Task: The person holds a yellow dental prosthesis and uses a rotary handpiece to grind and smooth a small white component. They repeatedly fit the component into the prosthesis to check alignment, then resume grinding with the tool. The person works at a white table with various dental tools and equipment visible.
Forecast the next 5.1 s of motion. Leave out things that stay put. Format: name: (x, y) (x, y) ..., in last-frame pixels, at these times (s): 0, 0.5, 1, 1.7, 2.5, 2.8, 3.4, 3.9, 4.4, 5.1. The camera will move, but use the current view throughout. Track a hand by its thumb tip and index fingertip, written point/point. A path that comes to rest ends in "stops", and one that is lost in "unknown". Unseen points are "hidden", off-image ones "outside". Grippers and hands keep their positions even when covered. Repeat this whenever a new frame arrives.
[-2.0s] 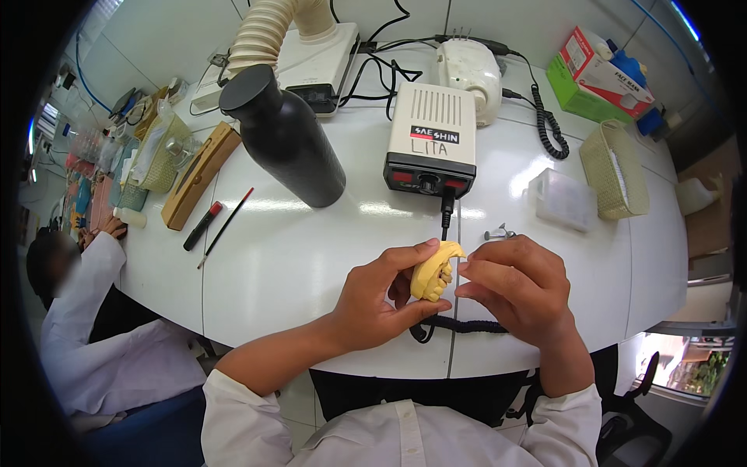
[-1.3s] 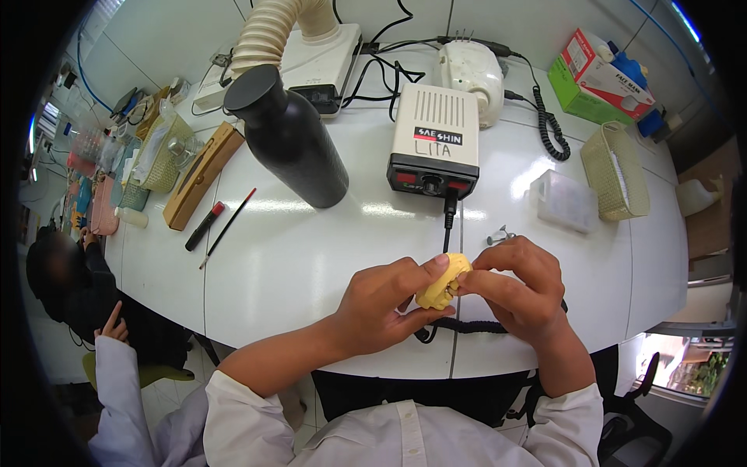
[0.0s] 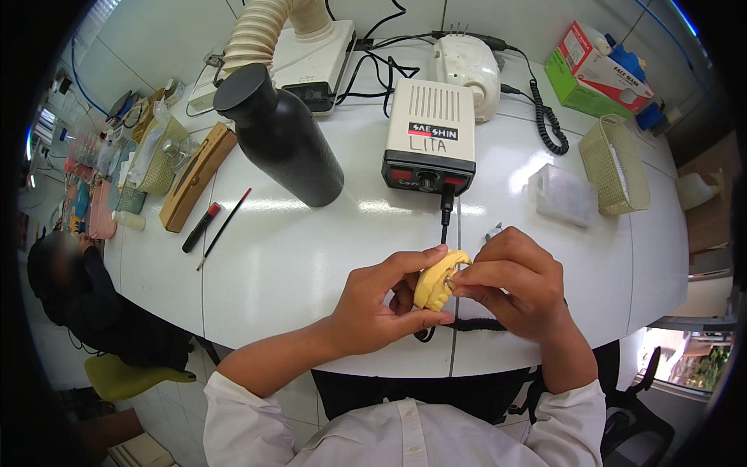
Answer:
yellow dental model: (439, 280) (435, 281) (432, 285) (433, 281) (433, 278) (432, 278) (441, 309) (437, 316) (433, 313) (431, 273)
small white dental crown: (452, 280) (452, 280) (452, 281) (442, 266) (444, 270) (442, 268) (444, 307) hidden hidden (447, 265)
left hand: (448, 323)/(443, 247) (445, 312)/(450, 258) (444, 319)/(441, 254) (422, 267)/(452, 277) (436, 291)/(450, 264) (433, 291)/(448, 263) (431, 323)/(465, 293) (422, 296)/(451, 311) (422, 295)/(451, 304) (436, 298)/(448, 252)
right hand: (458, 292)/(462, 277) (458, 289)/(460, 267) (456, 290)/(460, 267) (458, 280)/(455, 263) (457, 283)/(455, 266) (456, 284)/(456, 266) (451, 316)/(457, 300) (436, 341)/(443, 297) (437, 335)/(442, 295) (463, 281)/(463, 265)

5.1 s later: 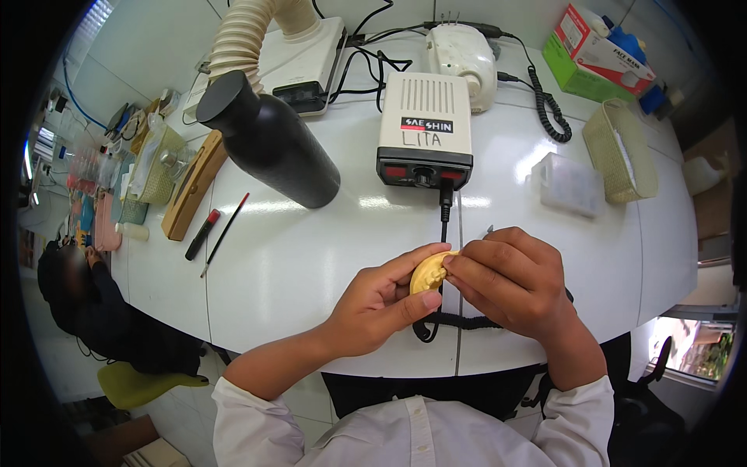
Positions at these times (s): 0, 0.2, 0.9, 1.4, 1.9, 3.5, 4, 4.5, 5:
yellow dental model: (428, 273) (429, 273) (384, 219) (392, 220) (391, 221) stops
small white dental crown: (446, 264) (446, 263) (498, 282) (496, 283) hidden (461, 304) (439, 302) (426, 276) (423, 278)
black rotary handpiece: hidden hidden hidden hidden (520, 256) (478, 298) (488, 287) (570, 193) (549, 198)
left hand: (436, 298)/(447, 249) (434, 293)/(445, 250) (373, 222)/(382, 208) (372, 227)/(378, 208) (378, 239)/(378, 214) (441, 324)/(459, 314) (435, 309)/(435, 298) (430, 289)/(416, 283) (427, 289)/(411, 285)
right hand: (464, 279)/(463, 263) (461, 276)/(461, 260) (492, 292)/(489, 280) (508, 283)/(499, 281) (511, 291)/(518, 285) (463, 312)/(465, 300) (471, 299)/(472, 286) (548, 169)/(550, 142) (535, 191)/(538, 146)

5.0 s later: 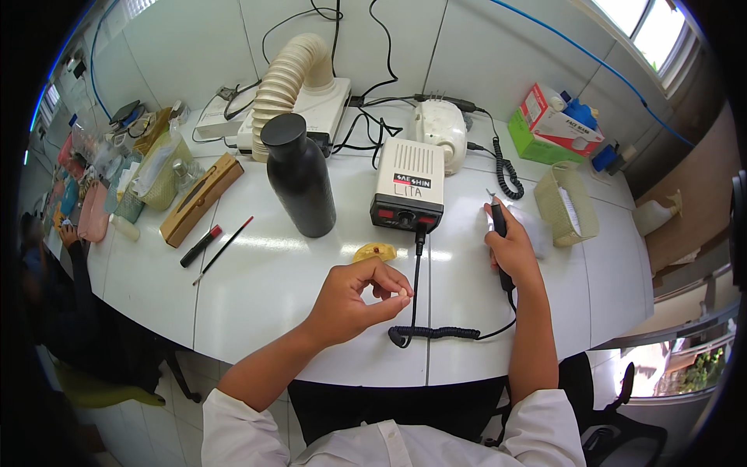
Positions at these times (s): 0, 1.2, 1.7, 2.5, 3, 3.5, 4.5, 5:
small white dental crown: (404, 293) (410, 310) (413, 311) (415, 315) stops
black rotary handpiece: (502, 242) (450, 298) (449, 301) (445, 305) stops
left hand: (406, 302)/(394, 299) (404, 321)/(400, 307) (401, 319)/(405, 306) (405, 323)/(410, 310) (405, 324)/(407, 312) (405, 323)/(405, 311) (405, 328)/(407, 313) (406, 330)/(406, 315)
right hand: (491, 238)/(496, 202) (416, 314)/(445, 296) (418, 312)/(456, 301) (419, 315)/(452, 304) (417, 320)/(450, 304) (416, 319)/(451, 303) (417, 323)/(450, 305) (418, 326)/(451, 306)

